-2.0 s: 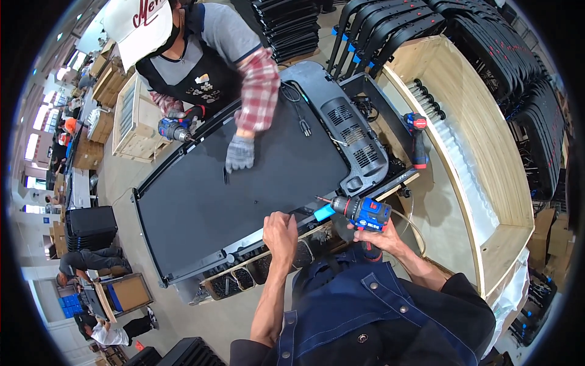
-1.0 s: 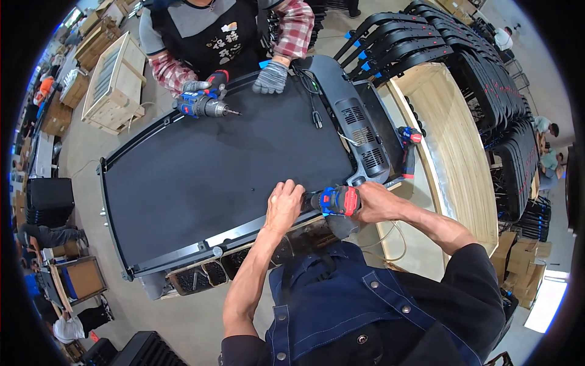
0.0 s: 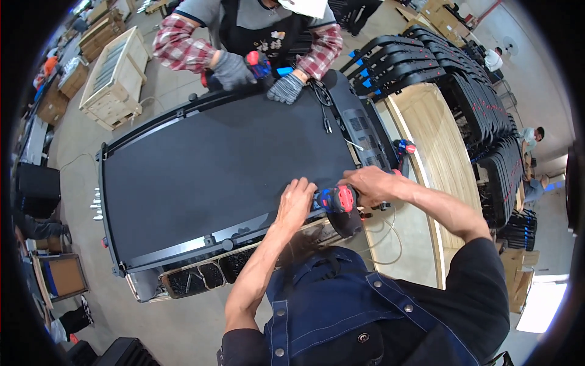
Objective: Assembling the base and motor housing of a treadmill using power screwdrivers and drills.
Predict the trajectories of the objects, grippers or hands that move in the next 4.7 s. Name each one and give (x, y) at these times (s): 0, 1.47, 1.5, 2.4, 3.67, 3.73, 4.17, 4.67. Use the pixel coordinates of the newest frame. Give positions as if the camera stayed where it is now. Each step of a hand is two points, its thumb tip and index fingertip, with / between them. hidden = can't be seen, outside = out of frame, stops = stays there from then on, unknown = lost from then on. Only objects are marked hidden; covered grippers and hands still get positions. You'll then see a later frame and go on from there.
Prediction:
blue and red cordless drill: (338, 199) (370, 228) (371, 225) (345, 208) (338, 248) (332, 244) (315, 234) hidden
black treadmill base with motor cover: (238, 174) (238, 174) (238, 174) (238, 174) (238, 174) (238, 174) (244, 161) (238, 168)
left hand: (309, 199)/(313, 190) (318, 220)/(322, 223) (317, 219)/(324, 221) (326, 215)/(334, 216) (313, 198)/(313, 197) (310, 199)/(309, 199) (224, 255)/(209, 242) (204, 254)/(201, 253)
right hand: (366, 199)/(345, 187) (368, 251)/(365, 234) (369, 247)/(367, 230) (365, 204)/(351, 194) (339, 265)/(345, 254) (332, 261)/(339, 249) (312, 251)/(321, 237) (264, 205)/(254, 204)

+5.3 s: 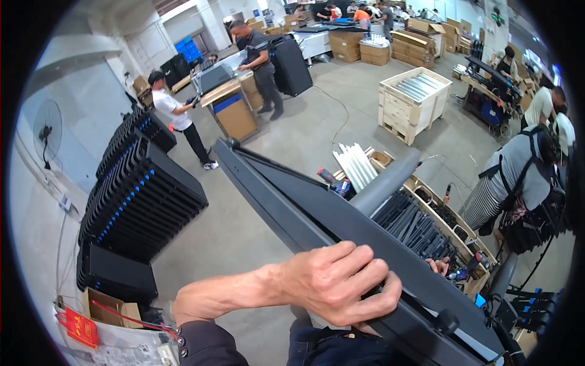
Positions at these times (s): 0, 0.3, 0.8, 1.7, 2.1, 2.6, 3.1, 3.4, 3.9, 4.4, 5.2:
black treadmill base with motor cover: (366, 247) (299, 212) (276, 174) (243, 144) (230, 123) (233, 109) (241, 107) (234, 114) stops
left hand: (380, 281)/(385, 274) (201, 207)/(197, 196) (168, 141)/(184, 114) (207, 133)/(210, 133) (200, 124)/(203, 124) (205, 117)/(208, 116) (209, 120)/(212, 122) (228, 136)/(228, 140) (154, 88)/(153, 88) (277, 205)/(286, 204) (237, 244)/(234, 247)
right hand: (401, 250)/(390, 249) (356, 235)/(346, 236) (307, 199)/(301, 202) (275, 109)/(270, 114) (252, 96)/(249, 101) (258, 92)/(257, 95) (246, 171)/(246, 175) (221, 189)/(222, 195) (212, 230)/(214, 231) (227, 263)/(225, 263) (382, 276)/(387, 276)

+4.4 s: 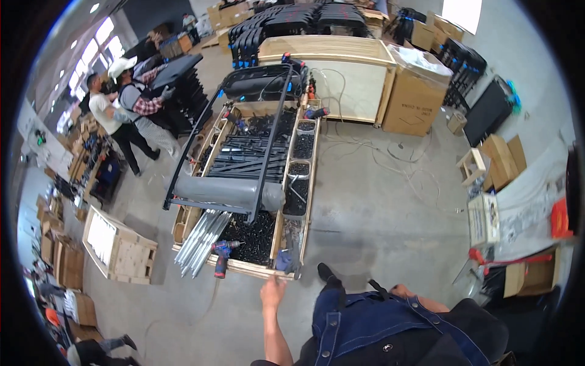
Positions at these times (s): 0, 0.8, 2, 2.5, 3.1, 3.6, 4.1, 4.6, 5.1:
long black strip: hidden hidden (282, 106) (237, 120) (236, 126) (231, 116) (254, 136) hidden hidden
treadmill deck board with belt: hidden hidden (231, 104) (226, 123) (217, 113) (218, 109) (235, 119) (234, 126) (231, 130)
left hand: (287, 279)/(279, 276) (361, 283)/(367, 281) (266, 132)/(263, 139) (263, 144)/(261, 154) (195, 118)/(197, 121) (204, 112)/(206, 114) (232, 135)/(234, 136) (241, 143)/(243, 144) (245, 151)/(251, 153)
right hand: (387, 292)/(389, 294) (277, 170)/(275, 167) (326, 102)/(327, 107) (247, 122)/(241, 123) (251, 132)/(244, 134) (249, 124)/(241, 124) (252, 134)/(245, 137) (257, 137)/(252, 140) (271, 71)/(271, 77)

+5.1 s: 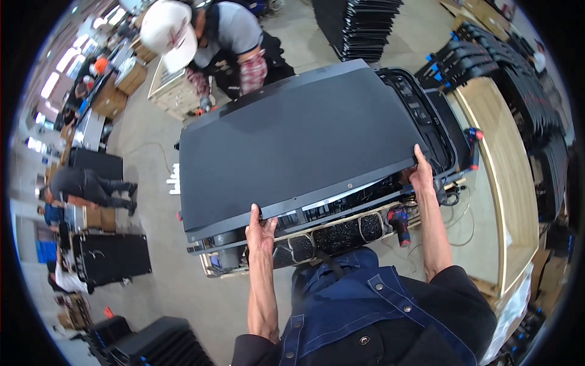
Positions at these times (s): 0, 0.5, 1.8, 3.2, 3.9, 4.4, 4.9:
treadmill deck board with belt: (297, 146) (292, 154) (308, 160) (294, 159) stops
black pneumatic screwdriver with hose: hidden hidden hidden (465, 194) (514, 245) (462, 254) (450, 247)
left hand: (250, 206)/(259, 209) (231, 230)/(233, 231) (217, 244)/(230, 231) (299, 286)/(300, 290) (266, 263)/(265, 258) (269, 259)/(269, 255) (265, 260)/(263, 253)
right hand: (417, 146)/(410, 148) (423, 165)/(432, 167) (421, 173)/(425, 172) (470, 189)/(470, 188) (515, 235)/(511, 222) (473, 240)/(477, 221) (448, 237)/(459, 218)

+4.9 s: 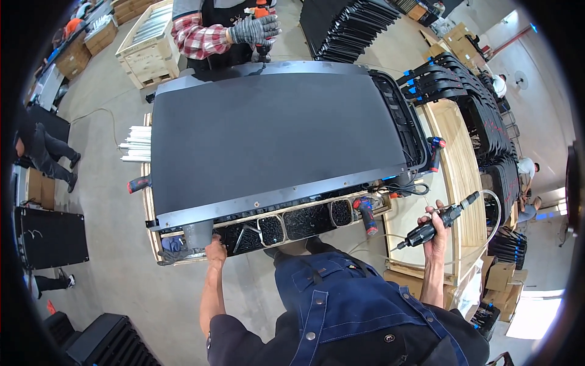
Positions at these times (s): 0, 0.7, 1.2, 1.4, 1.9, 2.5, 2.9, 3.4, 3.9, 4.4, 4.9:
black pneumatic screwdriver with hose: (433, 226) (424, 174) (429, 170) (414, 176) (364, 165) (303, 172) (314, 173) stops
silver L-shaped socket wrench: (244, 234) (244, 234) (244, 234) (244, 234) (244, 234) (244, 234) (244, 234) (252, 230) (277, 281) (307, 277) (343, 260)
left hand: (224, 245)/(221, 238) (331, 233)/(331, 228) (343, 221)/(339, 217) (342, 220)/(335, 217) (293, 186)/(305, 189) (254, 187)/(245, 188) (274, 204)/(263, 202) (246, 234)/(241, 228) (272, 266)/(273, 256) (299, 244)/(298, 242) (328, 240)/(319, 234)
right hand: (435, 215)/(440, 202) (390, 171)/(379, 154) (397, 164)/(389, 152) (389, 167)/(383, 156) (321, 170)/(331, 146) (289, 194)/(283, 173) (307, 197)/(306, 168) (276, 238)/(274, 233) (280, 235)/(282, 233) (306, 231)/(299, 233) (335, 235)/(332, 229)

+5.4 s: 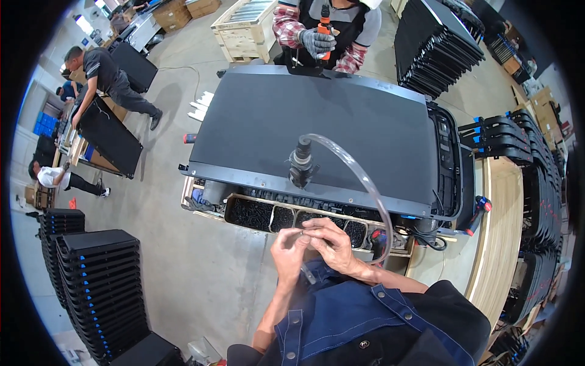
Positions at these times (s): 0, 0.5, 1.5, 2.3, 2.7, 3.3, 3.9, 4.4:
black pneumatic screwdriver with hose: (301, 165) (304, 157) (297, 164) (302, 161) (302, 163) (382, 239) (470, 274) (471, 274)
silver L-shaped socket wrench: (306, 270) (298, 227) hidden hidden hidden hidden hidden hidden
left hand: (304, 234)/(299, 233) (298, 199)/(303, 201) (309, 188)/(313, 188) (305, 205)/(307, 204) (253, 213)/(253, 206) (292, 195)/(298, 193) (277, 181)/(275, 191) (280, 176)/(277, 182)
right hand: (311, 240)/(306, 232) (297, 180)/(297, 137) (288, 180)/(298, 163) (293, 172)/(304, 147) (283, 169)/(291, 155) (365, 236)/(372, 229) (461, 266)/(461, 263) (462, 273)/(460, 266)

